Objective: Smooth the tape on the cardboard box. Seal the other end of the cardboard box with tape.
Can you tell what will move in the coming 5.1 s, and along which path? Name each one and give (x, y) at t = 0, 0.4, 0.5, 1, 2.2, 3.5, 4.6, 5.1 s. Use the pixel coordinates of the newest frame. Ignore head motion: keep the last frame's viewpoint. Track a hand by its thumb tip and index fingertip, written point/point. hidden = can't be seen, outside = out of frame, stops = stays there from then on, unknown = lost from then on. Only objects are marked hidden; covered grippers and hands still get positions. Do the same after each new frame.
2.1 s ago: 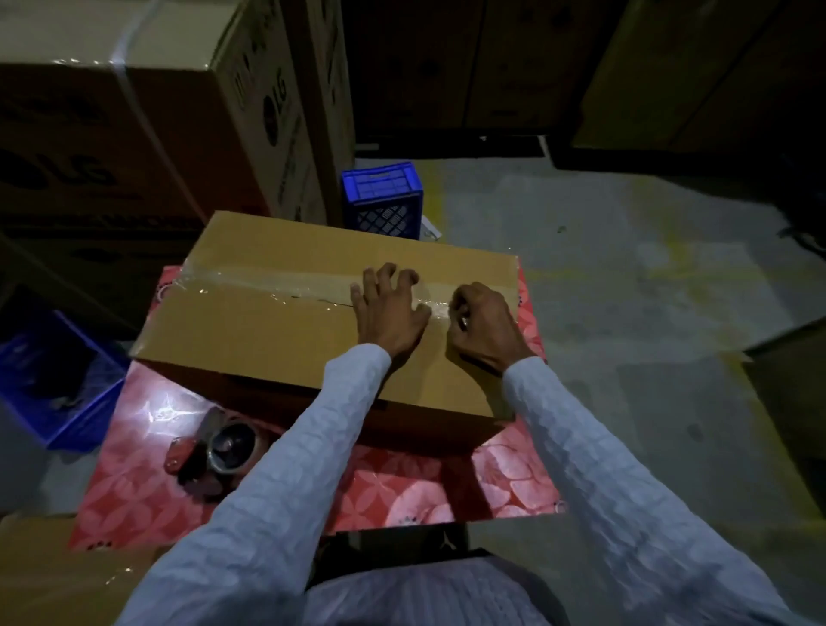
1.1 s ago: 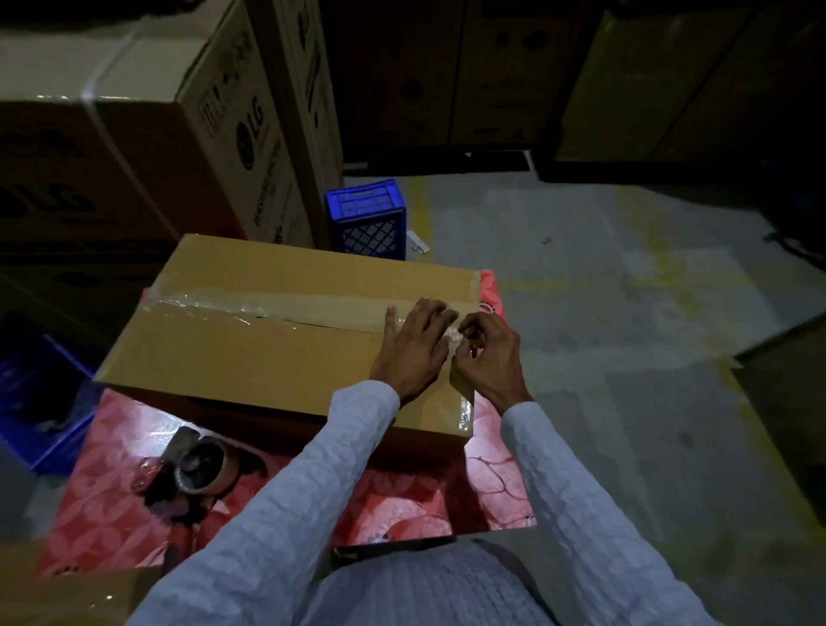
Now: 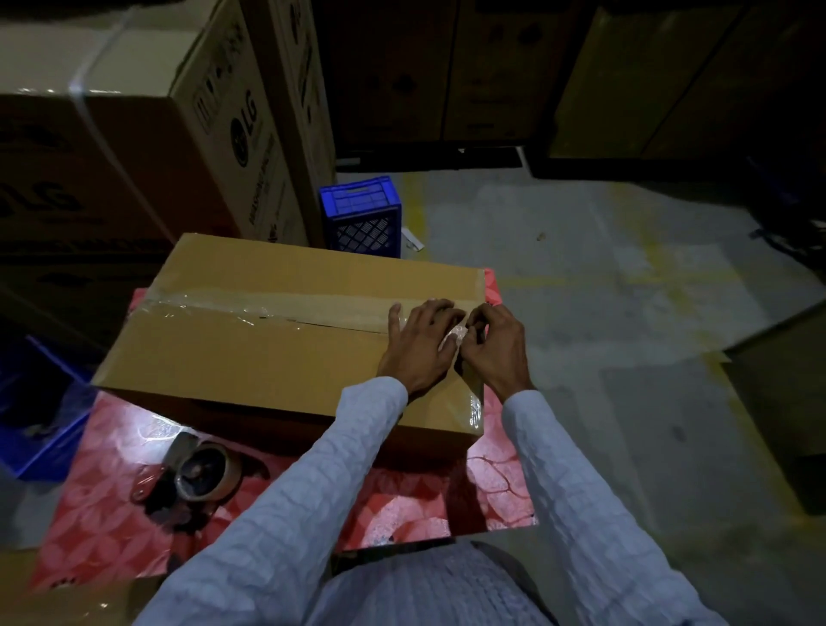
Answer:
taped brown cardboard box: (297, 338) (297, 338) (297, 338) (297, 338) (308, 390) (283, 396) stops
red handheld tape dispenser: (191, 478) (191, 478) (191, 478) (178, 502) outside outside outside (22, 371)
left hand: (451, 334)/(458, 316) (327, 343)/(338, 320) (247, 380)/(253, 355) (192, 514)/(150, 531) outside/(30, 413) outside outside/(44, 418) (23, 404)/(71, 425)
right hand: (473, 336)/(471, 331) (355, 372)/(345, 347) (292, 410)/(278, 390) (192, 511)/(200, 481) (84, 460)/(88, 417) (71, 299)/(78, 315) (131, 279)/(132, 276) (136, 283)/(140, 280)

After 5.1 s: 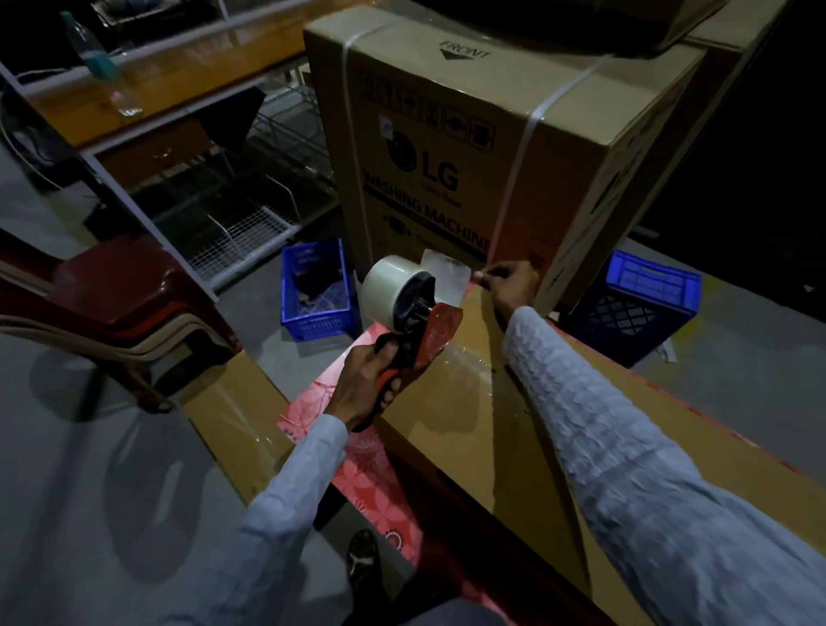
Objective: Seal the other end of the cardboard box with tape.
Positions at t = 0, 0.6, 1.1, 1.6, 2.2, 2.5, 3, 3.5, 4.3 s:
red handheld tape dispenser: (409, 314) (411, 319) (410, 315) (372, 343) (347, 391) (339, 401) (342, 399) (364, 363) (368, 414)
left hand: (397, 337)/(404, 368) (397, 344)/(402, 373) (397, 341)/(400, 373) (358, 371)/(363, 399) (322, 434)/(332, 461) (321, 433)/(328, 466) (326, 439)/(328, 463) (342, 403)/(347, 428) (323, 446)/(318, 476)
right hand: (477, 277)/(480, 275) (481, 290)/(497, 292) (464, 280)/(472, 285) (469, 277)/(483, 279) (461, 281)/(475, 281) (462, 281)/(476, 282) (397, 378)/(418, 334) (409, 339)/(439, 305) (401, 341)/(435, 314)

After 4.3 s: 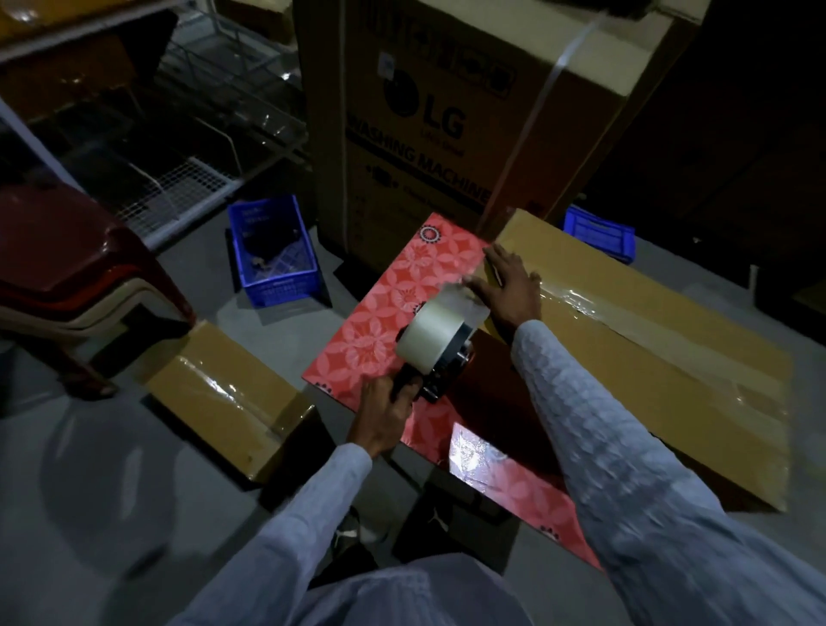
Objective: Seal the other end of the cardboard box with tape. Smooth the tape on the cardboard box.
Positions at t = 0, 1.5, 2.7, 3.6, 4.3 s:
red handheld tape dispenser: (432, 346) (397, 360) (410, 386) stops
left hand: (418, 371)/(408, 402) (382, 375)/(369, 363) (450, 280)/(451, 297) (461, 305)/(461, 308) (473, 280)/(482, 284)
right hand: (469, 273)/(490, 248) (388, 386)/(436, 342) (479, 276)/(484, 281) (472, 293)/(490, 282) (472, 293)/(490, 285)

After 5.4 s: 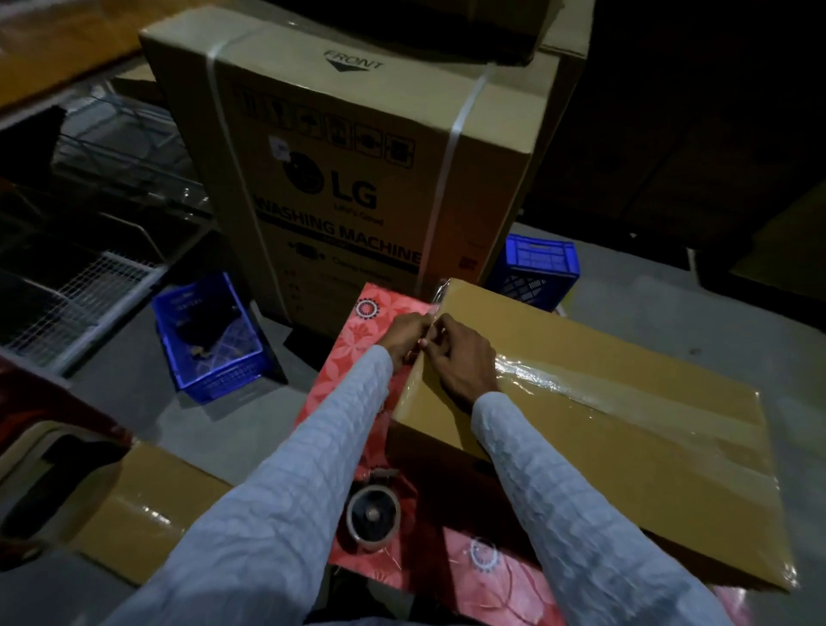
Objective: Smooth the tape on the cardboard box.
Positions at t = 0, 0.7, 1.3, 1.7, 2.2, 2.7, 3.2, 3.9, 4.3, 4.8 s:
taped brown cardboard box: (587, 432) (587, 432) (587, 432) (587, 432) (587, 432) (587, 432) (583, 393) (566, 386) (575, 416) (597, 426)
left hand: (430, 320)/(435, 328) (439, 286)/(444, 297) (439, 280)/(443, 278) (441, 291)/(454, 284) (443, 276)/(457, 286) (440, 331)/(444, 298) (471, 291)/(472, 261) (585, 415)/(534, 369) (589, 401)/(546, 360) (672, 379)/(657, 339)
right hand: (426, 340)/(438, 340) (431, 315)/(441, 316) (435, 312)/(446, 309) (432, 310)/(447, 310) (440, 309)/(453, 309) (455, 323)/(461, 305) (515, 345)/(517, 322) (635, 386)/(654, 354) (670, 435)/(681, 404) (692, 535)/(701, 501)

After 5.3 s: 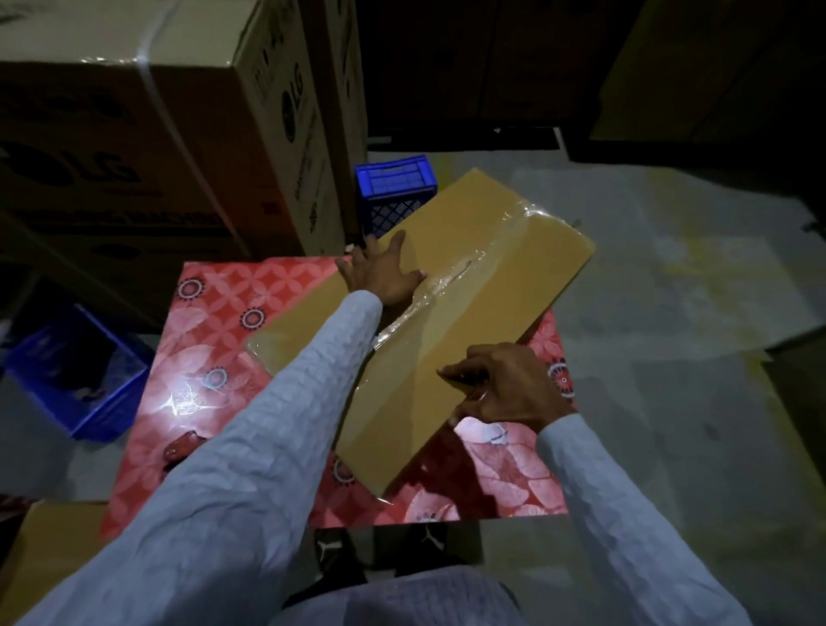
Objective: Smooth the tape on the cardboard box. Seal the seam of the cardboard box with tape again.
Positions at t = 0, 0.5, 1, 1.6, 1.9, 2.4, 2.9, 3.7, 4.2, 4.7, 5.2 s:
taped brown cardboard box: (419, 323) (450, 323) (435, 325) (435, 325) (435, 325) (435, 325) (411, 355) (401, 351) stops
red handheld tape dispenser: (182, 449) (182, 449) (182, 449) (206, 483) (188, 489) (83, 341) (144, 174) (186, 198) (173, 239) (151, 303) (130, 381)
left hand: (423, 272)/(399, 236) (391, 314)/(393, 280) (233, 350)/(237, 325) (181, 530)/(156, 500) (173, 517)/(161, 509) (82, 389)/(99, 410) (145, 203)/(172, 231) (189, 224)/(203, 257) (174, 267)/(199, 300) (153, 349)/(169, 367) (141, 425)/(168, 441)
right hand: (451, 412)/(442, 372) (356, 415)/(362, 363) (295, 380)/(308, 346) (229, 477)/(219, 452) (199, 465)/(196, 449) (180, 298)/(193, 280) (255, 276)/(303, 254) (247, 239)/(238, 234) (253, 242)/(240, 236) (242, 244)/(244, 237) (249, 248)/(252, 246)

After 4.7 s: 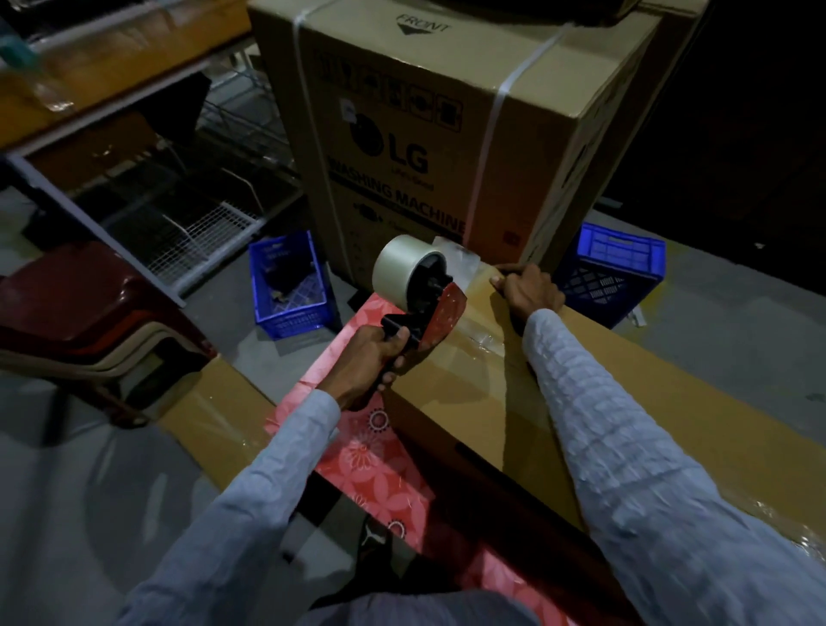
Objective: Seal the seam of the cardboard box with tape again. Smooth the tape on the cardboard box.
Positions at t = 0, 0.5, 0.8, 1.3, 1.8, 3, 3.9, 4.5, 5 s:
red handheld tape dispenser: (419, 294) (378, 356) (360, 381) (336, 401) (334, 410) (337, 413) (302, 444) (322, 446) (332, 452)
left hand: (403, 333)/(406, 354) (374, 393)/(376, 412) (357, 410)/(354, 432) (339, 438)/(340, 460) (336, 448)/(332, 474) (335, 457)/(333, 477) (326, 487)/(332, 496) (310, 460)/(315, 441) (324, 451)/(317, 431)
right hand: (503, 276)/(503, 269) (507, 282)/(505, 280) (502, 284)/(501, 278) (499, 287)/(501, 283) (506, 281)/(505, 280) (419, 377)/(426, 326) (275, 445)/(349, 393) (313, 471)/(372, 436) (334, 478)/(371, 446)

